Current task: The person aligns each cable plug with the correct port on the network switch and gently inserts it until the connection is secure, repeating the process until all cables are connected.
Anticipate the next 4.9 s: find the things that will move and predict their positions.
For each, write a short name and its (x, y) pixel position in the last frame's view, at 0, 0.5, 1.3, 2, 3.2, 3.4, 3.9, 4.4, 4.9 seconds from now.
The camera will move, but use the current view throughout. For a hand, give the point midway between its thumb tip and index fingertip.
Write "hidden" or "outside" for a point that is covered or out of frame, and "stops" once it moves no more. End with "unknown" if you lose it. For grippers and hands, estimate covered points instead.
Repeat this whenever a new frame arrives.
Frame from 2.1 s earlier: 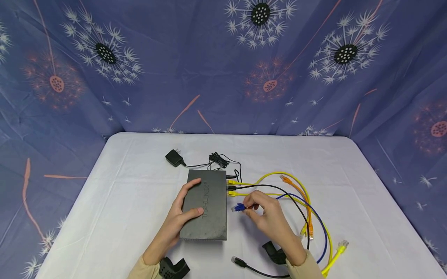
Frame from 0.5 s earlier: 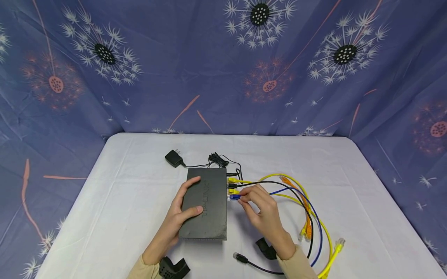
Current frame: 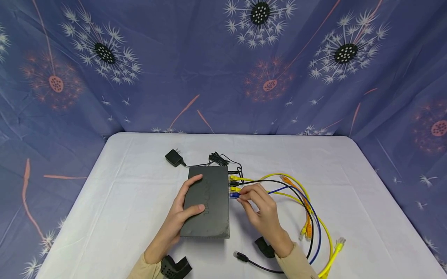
dark gray network switch: (207, 201) (208, 202) (208, 202) (208, 200) (199, 199) stops
right hand: (243, 200) (243, 199) (241, 199) (241, 199) (304, 198) (308, 200) (316, 206) (320, 214) (315, 223)

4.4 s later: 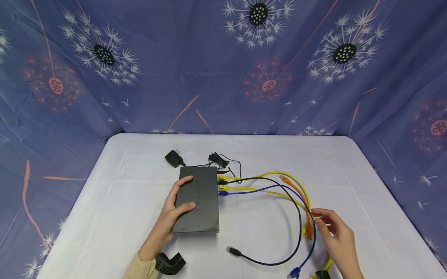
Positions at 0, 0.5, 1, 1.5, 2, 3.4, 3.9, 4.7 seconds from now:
orange ethernet cable: (305, 200) (305, 200) (306, 200) (303, 202) (301, 202) (299, 207) (303, 210) (304, 213)
right hand: (319, 214) (314, 223) (314, 226) (312, 227) (309, 225) (316, 215) (316, 202) (303, 192)

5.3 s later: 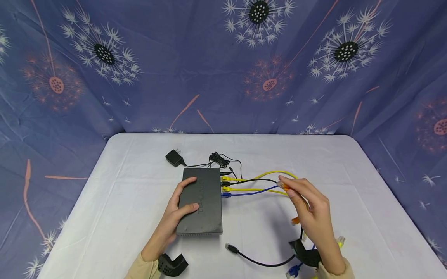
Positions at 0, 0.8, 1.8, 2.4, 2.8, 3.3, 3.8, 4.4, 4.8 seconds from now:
orange ethernet cable: (302, 210) (287, 198) (298, 199) (285, 200) (282, 204) (277, 202) (274, 204) stops
right hand: (288, 184) (272, 193) (257, 197) (247, 204) (242, 203) (239, 201) (237, 201) stops

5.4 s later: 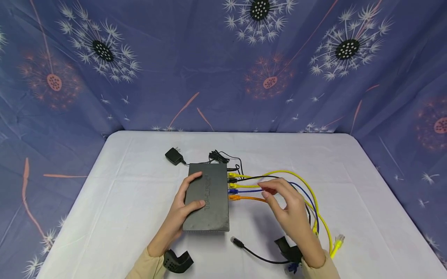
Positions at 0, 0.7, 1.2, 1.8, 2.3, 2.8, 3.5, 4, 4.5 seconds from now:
short bright yellow ethernet cable: (332, 254) (332, 254) (332, 254) (332, 254) (332, 254) (332, 254) (323, 271) (321, 271) (315, 264)
right hand: (264, 189) (314, 195) (327, 205) (339, 220) (338, 228) (335, 234) (328, 237) (328, 237) (330, 233)

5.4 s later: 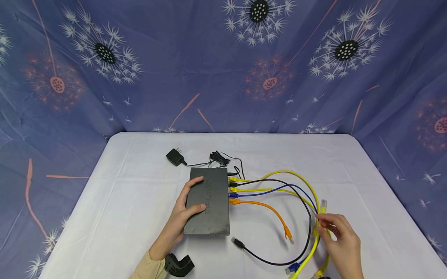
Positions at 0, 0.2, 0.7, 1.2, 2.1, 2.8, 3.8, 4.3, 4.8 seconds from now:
short bright yellow ethernet cable: (312, 252) (313, 251) (317, 243) (318, 229) (307, 212) (307, 203) (310, 211) (293, 212) (287, 212)
right hand: (323, 224) (324, 222) (328, 213) (325, 202) (322, 192) (304, 196) (267, 203) (251, 208) (247, 209)

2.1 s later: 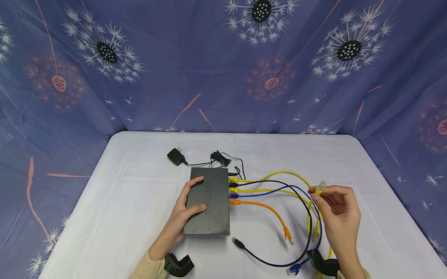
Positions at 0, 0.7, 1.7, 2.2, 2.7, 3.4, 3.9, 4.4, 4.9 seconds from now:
dark gray network switch: (208, 201) (209, 201) (209, 201) (209, 201) (209, 200) (210, 200) (211, 199) (214, 197) (219, 194)
short bright yellow ethernet cable: (309, 213) (308, 204) (312, 213) (294, 213) (288, 214) (285, 213) (284, 213) (285, 206) (280, 197)
left hand: (208, 192) (208, 192) (208, 191) (207, 191) (207, 191) (209, 190) (211, 189) (213, 188) (218, 186)
right hand: (323, 194) (305, 197) (268, 203) (252, 209) (247, 210) stops

